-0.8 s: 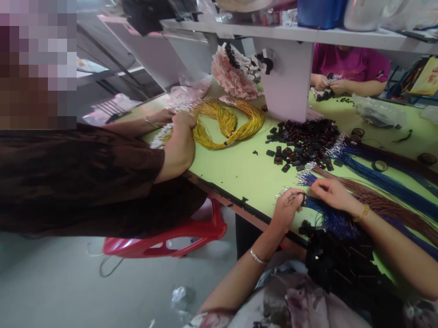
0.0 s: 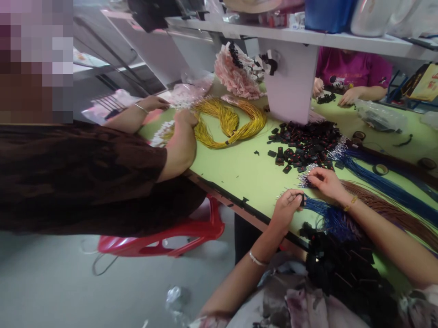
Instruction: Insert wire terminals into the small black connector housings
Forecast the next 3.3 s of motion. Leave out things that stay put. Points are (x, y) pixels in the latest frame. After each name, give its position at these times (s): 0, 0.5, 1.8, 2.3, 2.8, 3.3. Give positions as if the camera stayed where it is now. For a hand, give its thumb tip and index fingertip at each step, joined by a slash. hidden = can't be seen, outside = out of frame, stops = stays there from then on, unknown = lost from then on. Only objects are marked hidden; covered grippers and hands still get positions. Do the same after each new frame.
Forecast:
small black connector housing: (302, 200) (305, 195) (308, 198) (307, 196) (308, 192) (307, 192)
thin purple-blue wire with metal terminal: (339, 198) (342, 211) (340, 217) hidden hidden hidden
thin wire with metal terminal: hidden hidden hidden hidden (347, 196) (345, 206)
left hand: (303, 196)/(303, 194) (305, 191)/(305, 188) (311, 194)/(307, 191) (309, 192)/(306, 190) stops
right hand: (308, 179)/(309, 182) (314, 197)/(317, 204) (314, 199)/(315, 206) (316, 173)/(317, 175) (313, 180)/(314, 180) (316, 189)/(316, 193)

